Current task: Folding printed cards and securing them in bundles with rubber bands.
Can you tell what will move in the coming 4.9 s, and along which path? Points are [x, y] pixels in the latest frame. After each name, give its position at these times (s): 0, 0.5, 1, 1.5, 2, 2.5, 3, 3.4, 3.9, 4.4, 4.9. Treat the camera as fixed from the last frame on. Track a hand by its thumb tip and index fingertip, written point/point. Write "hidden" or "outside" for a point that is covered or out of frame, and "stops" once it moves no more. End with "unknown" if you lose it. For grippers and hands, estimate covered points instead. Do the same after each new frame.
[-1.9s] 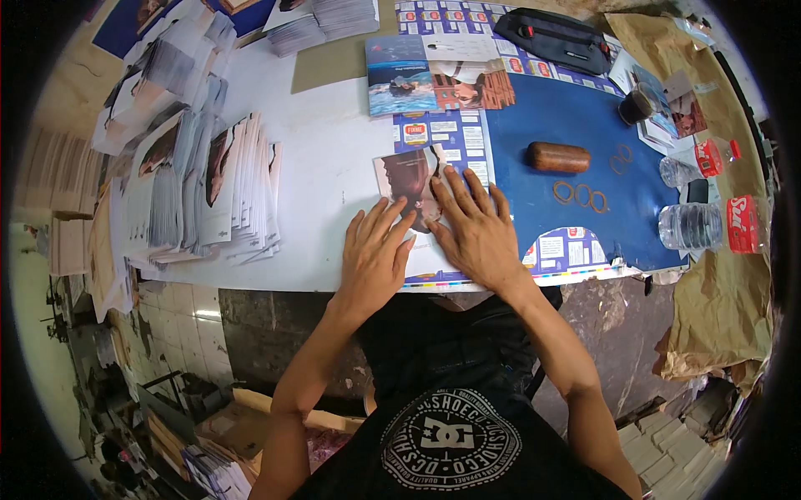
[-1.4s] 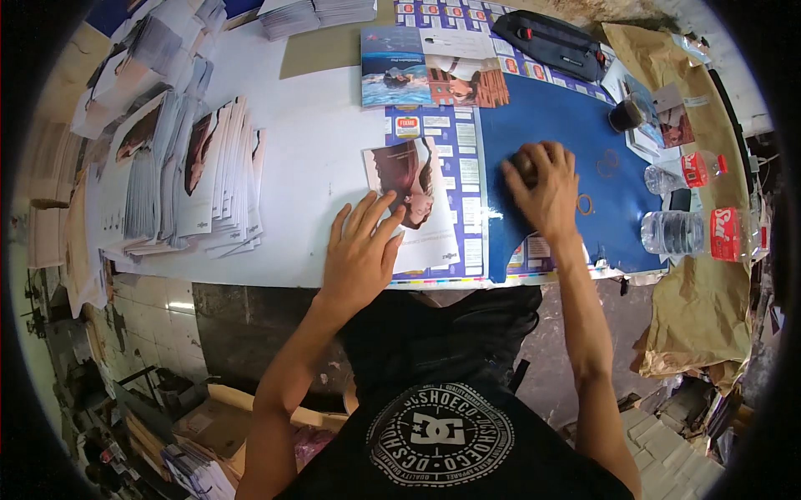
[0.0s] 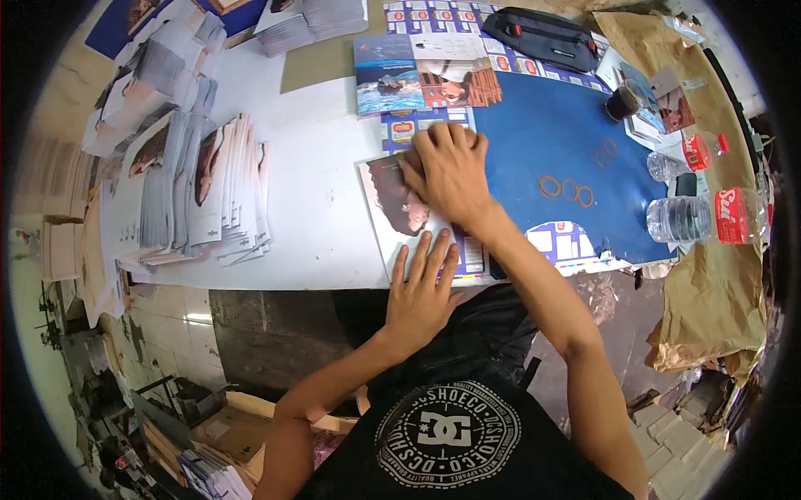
brown wooden block: [436, 162] [554, 175] [569, 179] [573, 177] [573, 177] [573, 177] [573, 177] [573, 177] [573, 177] [531, 206] [432, 146]
printed photo card: [405, 215] [248, 200] [209, 178] stops
printed photo card: [422, 72] [422, 72] [422, 72] [421, 178] [411, 263] [431, 220] [427, 220] [428, 220] [428, 214] [435, 218] [437, 227]
left hand: [456, 292]/[452, 247] [204, 271]/[198, 264] [337, 157]/[314, 116] [418, 261]/[393, 207] [365, 299]/[331, 269] [378, 244]/[375, 221] [384, 248]/[384, 225] [388, 248]/[385, 223] [427, 254]/[421, 224] stops
right hand: [406, 164]/[423, 145] [533, 172]/[549, 152] [543, 173]/[568, 153] [518, 245]/[530, 223] [490, 301]/[487, 289] [449, 238]/[444, 203] [442, 242]/[439, 203] [439, 244]/[436, 205] [447, 241]/[447, 201] [503, 210]/[519, 185] [407, 156]/[418, 130]

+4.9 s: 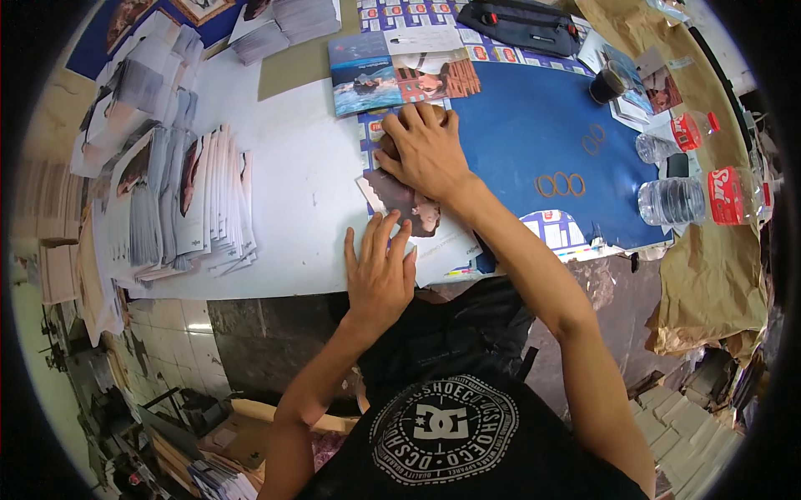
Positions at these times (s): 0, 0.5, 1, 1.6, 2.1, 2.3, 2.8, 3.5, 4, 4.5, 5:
brown wooden block: [408, 141] [521, 246] [433, 141] [549, 166] [559, 164] [559, 164] [559, 164] [559, 164] [559, 164] [559, 164] [455, 188]
printed photo card: [418, 224] [410, 210] [407, 230] [201, 196] [185, 187] stops
printed photo card: [399, 70] [399, 70] [399, 70] [399, 70] [398, 82] [409, 210] [427, 234] [409, 203] [414, 201] [419, 200] [411, 200]
left hand: [409, 252]/[404, 222] [464, 262]/[455, 217] [448, 287]/[450, 274] [231, 248]/[214, 224] [391, 155]/[369, 111] [400, 283]/[377, 231] [355, 259]/[333, 231] [367, 226]/[363, 205] [376, 225]/[361, 195] [414, 234]/[406, 203] [411, 236]/[403, 205]
right hand: [384, 154]/[394, 126] [488, 255]/[503, 232] [405, 149]/[419, 126] [527, 160]/[547, 140] [536, 229]/[539, 222] [517, 286]/[502, 280] [538, 231]/[498, 247] [425, 224]/[419, 187] unknown

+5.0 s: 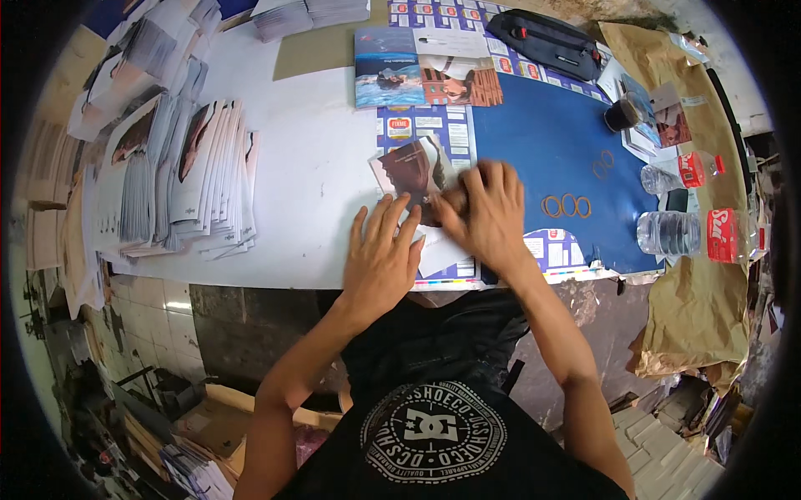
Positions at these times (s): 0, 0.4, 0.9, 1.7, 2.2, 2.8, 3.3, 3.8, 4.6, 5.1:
brown wooden block: [471, 197] [442, 168] [527, 218] [537, 158] [542, 162] [554, 182] stops
printed photo card: [424, 204] [427, 210] [428, 210] [202, 182] [193, 157] stops
printed photo card: [423, 66] [423, 66] [423, 66] [423, 66] [423, 66] [406, 234] [428, 230] [457, 221] [425, 219] [425, 216]
left hand: [418, 240]/[414, 208] [418, 240]/[414, 207] [479, 299]/[480, 248] [172, 258]/[155, 255] [364, 103]/[353, 58] [374, 300]/[348, 254] [354, 251]/[335, 220] [389, 242]/[365, 201] [385, 242]/[374, 213] [384, 248]/[372, 221]
right hand: [439, 198]/[463, 174] [418, 179]/[429, 153] [490, 222]/[509, 201] [515, 154]/[534, 137] [511, 152]/[536, 132] [519, 294]/[491, 292] [531, 263]/[517, 280] [548, 228]/[500, 222] [434, 238]/[443, 194] [430, 233]/[441, 195]

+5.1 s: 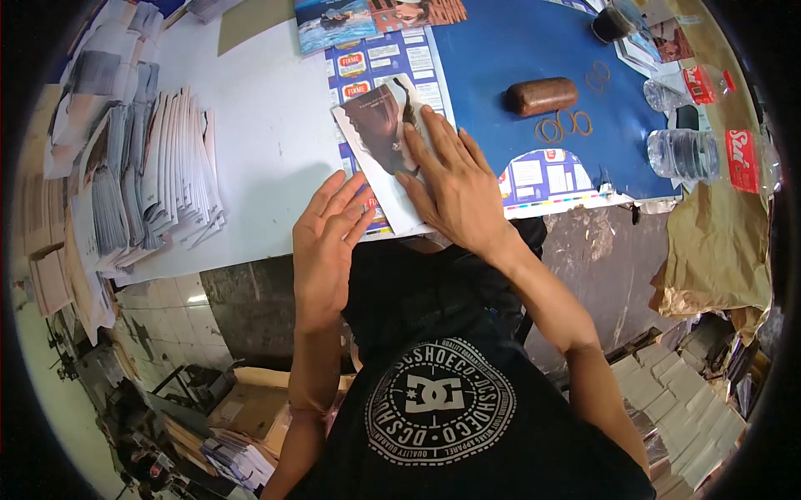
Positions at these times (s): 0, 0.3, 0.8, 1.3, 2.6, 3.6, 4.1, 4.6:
brown wooden block: [542, 96] [542, 96] [542, 96] [542, 96] [424, 102] [417, 78] [505, 42] [509, 40]
printed photo card: [396, 154] [395, 155] [391, 156] [393, 155] [398, 158] [398, 162] [172, 180] [133, 155]
left hand: [353, 197]/[342, 171] [352, 201]/[343, 175] [355, 203]/[347, 175] [356, 200]/[346, 172] [394, 193]/[386, 162] [462, 245]/[458, 194] [148, 263]/[125, 257] [226, 85]/[183, 54]

